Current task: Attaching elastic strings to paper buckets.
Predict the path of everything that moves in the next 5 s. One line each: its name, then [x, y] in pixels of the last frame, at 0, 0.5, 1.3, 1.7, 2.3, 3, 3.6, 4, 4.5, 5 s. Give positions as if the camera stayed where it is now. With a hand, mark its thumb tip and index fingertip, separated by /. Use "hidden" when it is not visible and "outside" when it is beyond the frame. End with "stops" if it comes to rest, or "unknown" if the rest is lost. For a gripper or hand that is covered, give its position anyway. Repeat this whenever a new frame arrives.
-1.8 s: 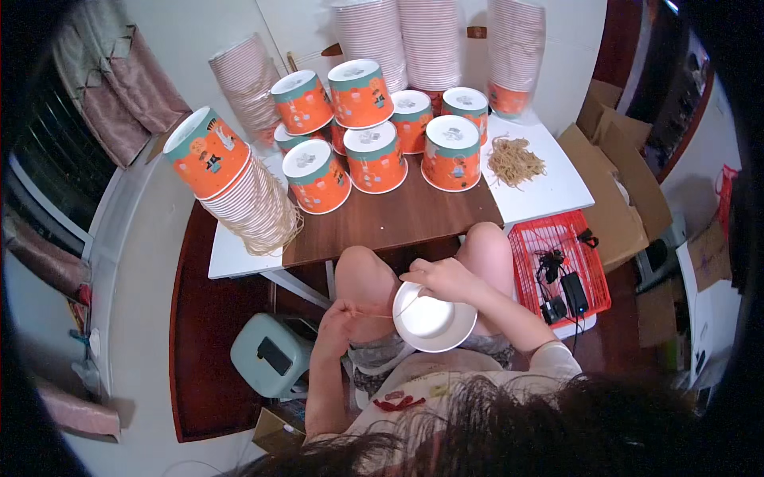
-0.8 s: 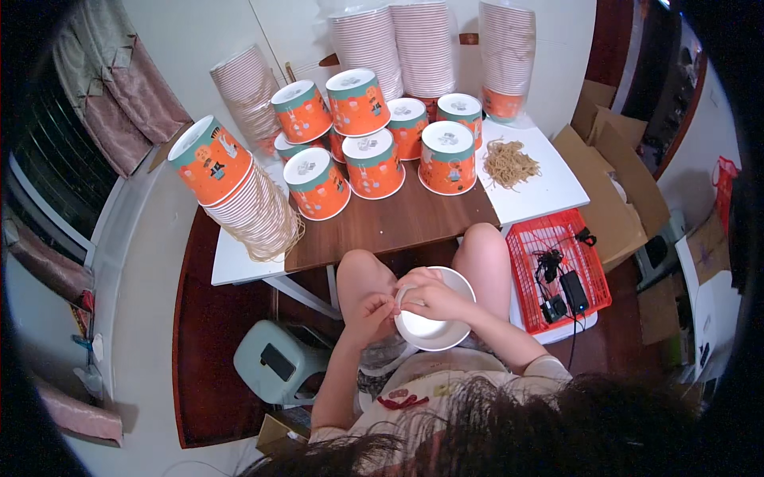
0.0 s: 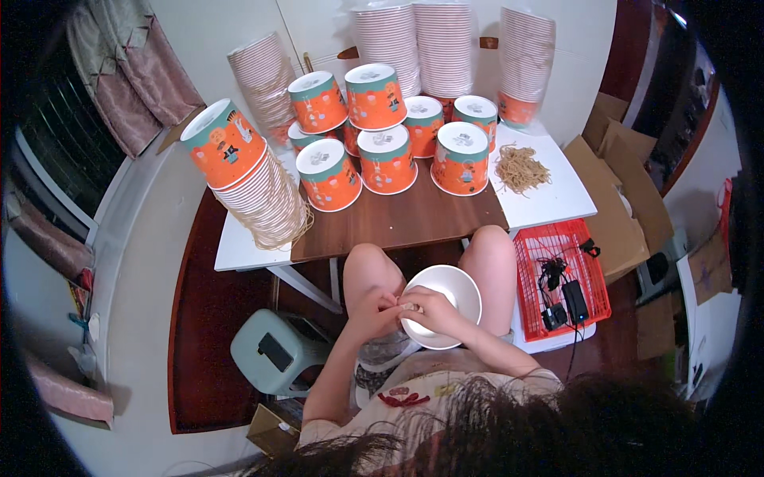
tan elastic string: [400, 306] [400, 313] [403, 310] [404, 312] [402, 315] [408, 316] [405, 308] [402, 309] [404, 315] [412, 344]
left hand: [399, 309]/[394, 304] [388, 314]/[385, 309] [400, 311]/[399, 304] [398, 310]/[397, 306] [399, 309]/[402, 311] [403, 312]/[405, 307] [399, 301]/[399, 301] [391, 296]/[391, 299] [391, 296]/[391, 298] [389, 334]/[392, 339]
right hand: [402, 314]/[404, 305] [407, 308]/[408, 306] [407, 308]/[406, 304] [407, 308]/[407, 303] [411, 314]/[411, 305] [411, 310]/[412, 306] [413, 313]/[414, 312] [417, 322]/[417, 321] [421, 330]/[419, 328] [435, 361]/[428, 354]

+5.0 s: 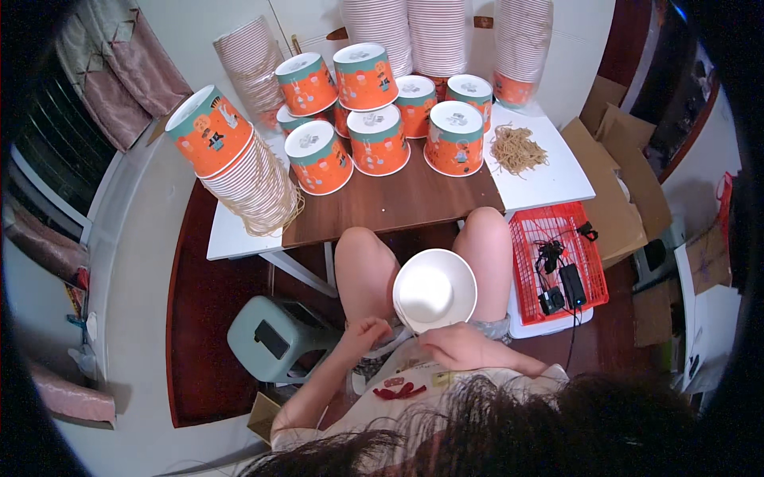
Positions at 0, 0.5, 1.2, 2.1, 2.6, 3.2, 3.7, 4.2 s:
orange paper bucket with white inside: [434, 292] [438, 301] [437, 305] [439, 308] [438, 307] [437, 308] [433, 290] [435, 310]
tan elastic string: [407, 329] [403, 342] [408, 353] [409, 358] [408, 353] [421, 339] [421, 339] [429, 319]
left hand: [383, 320]/[386, 324] [403, 353]/[408, 357] [402, 341]/[408, 346] [400, 334]/[404, 338] [397, 327]/[395, 335] [442, 273]/[439, 261] [399, 309]/[388, 286] [407, 324]/[413, 321]
right hand: [430, 349]/[423, 341] [416, 379]/[403, 376] [422, 400]/[410, 396] [442, 412]/[437, 413] [449, 415]/[444, 414] [554, 388]/[545, 397] [546, 252]/[542, 245] [447, 318]/[439, 317]

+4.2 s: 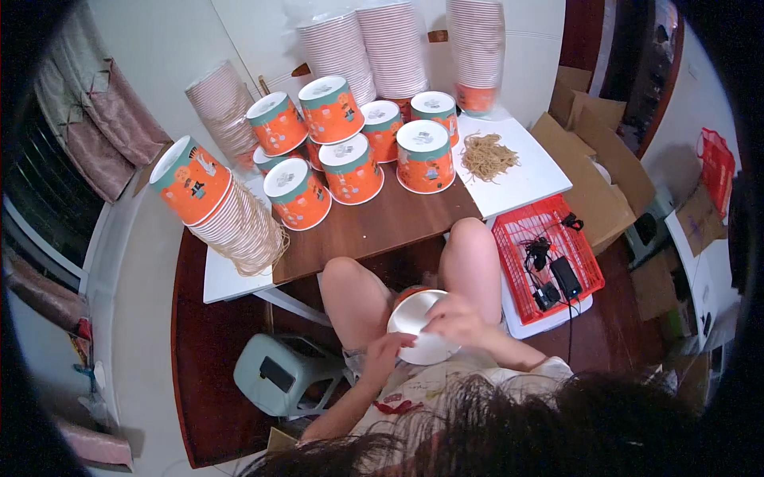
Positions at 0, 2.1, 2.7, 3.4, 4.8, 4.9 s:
tan elastic string: [420, 334] [400, 323] [400, 328] [397, 336] [388, 330] [388, 330]
left hand: [400, 342]/[407, 338] [397, 324]/[395, 317] [400, 335]/[389, 322] [390, 332]/[394, 337] [380, 335]/[379, 331] [380, 335]/[379, 331]
right hand: [434, 330]/[427, 331] [408, 324]/[406, 325] [409, 316]/[408, 312] [404, 334]/[400, 333] [393, 329]/[393, 325] [393, 329]/[393, 325]

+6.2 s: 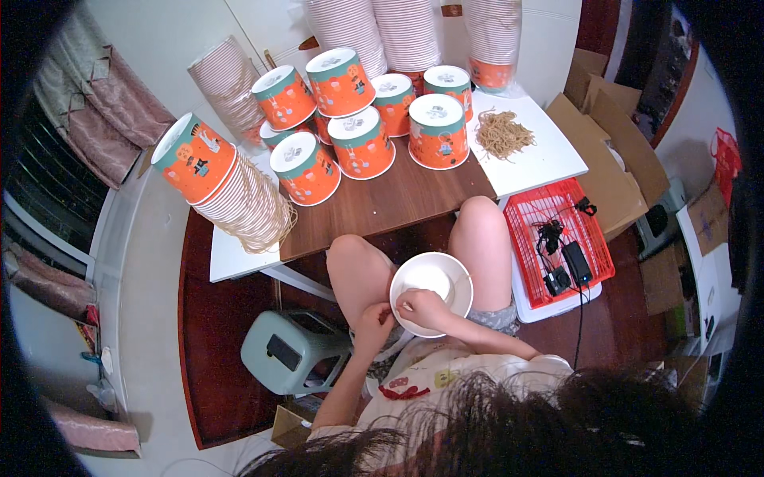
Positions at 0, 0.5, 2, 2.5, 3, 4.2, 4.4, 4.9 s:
tan elastic string: [396, 309] [398, 309] [413, 285] [399, 301] [397, 305] stops
left hand: [392, 314]/[390, 307] [387, 315]/[384, 312] [408, 299]/[407, 297] [394, 296]/[397, 300] [392, 303]/[393, 304] [382, 310]/[383, 303] [386, 306]/[387, 301] [388, 306]/[388, 300]
right hand: [401, 309]/[400, 306] [405, 312]/[402, 302] [415, 277]/[413, 269] [409, 306]/[408, 300] [398, 315]/[400, 306] [399, 305]/[401, 303] stops

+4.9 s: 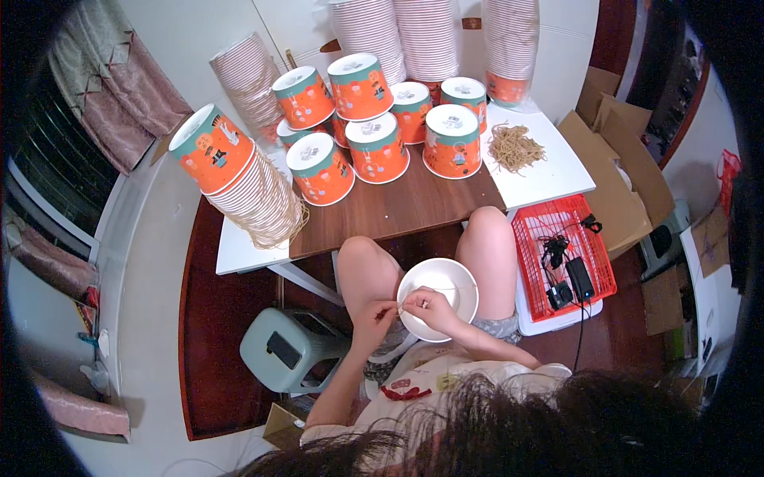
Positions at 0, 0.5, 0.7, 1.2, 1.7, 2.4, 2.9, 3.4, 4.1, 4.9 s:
left hand: [394, 309]/[394, 303] [394, 309]/[394, 309] [394, 309]/[398, 311] [395, 309]/[397, 311] [395, 315]/[401, 309] [396, 318]/[400, 312] [397, 316]/[396, 317] [396, 314]/[396, 310] [404, 318]/[407, 315] [406, 312]/[402, 310]

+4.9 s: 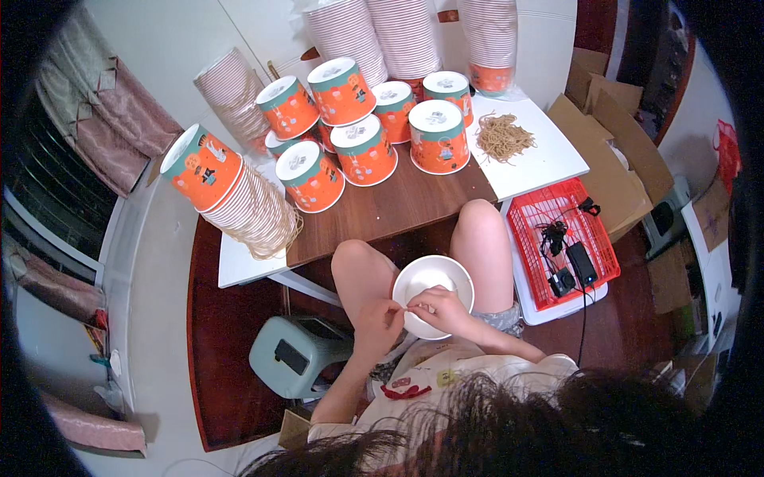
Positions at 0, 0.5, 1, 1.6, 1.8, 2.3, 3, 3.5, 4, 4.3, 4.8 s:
tan elastic string: [406, 310] [405, 311] [412, 315] [415, 315] [415, 316] [414, 315] [413, 315] [423, 307] [423, 306] [423, 317] [407, 334]
left hand: [402, 312]/[398, 310] [397, 312]/[396, 311] [407, 318]/[410, 319] [409, 317]/[410, 314] [408, 317]/[409, 314] [410, 317]/[407, 313] [403, 316]/[402, 314] [422, 310]/[418, 300] [419, 312]/[416, 309] [406, 319]/[405, 316] [401, 334]/[399, 330]
right hand: [414, 310]/[414, 307] [415, 313]/[415, 308] [421, 316]/[422, 313] [424, 315]/[425, 313] [424, 316]/[425, 314] [423, 316]/[424, 313] [427, 319]/[424, 314] [434, 308]/[431, 302] [434, 309]/[428, 305] [440, 314]/[437, 310] [414, 344]/[421, 339]

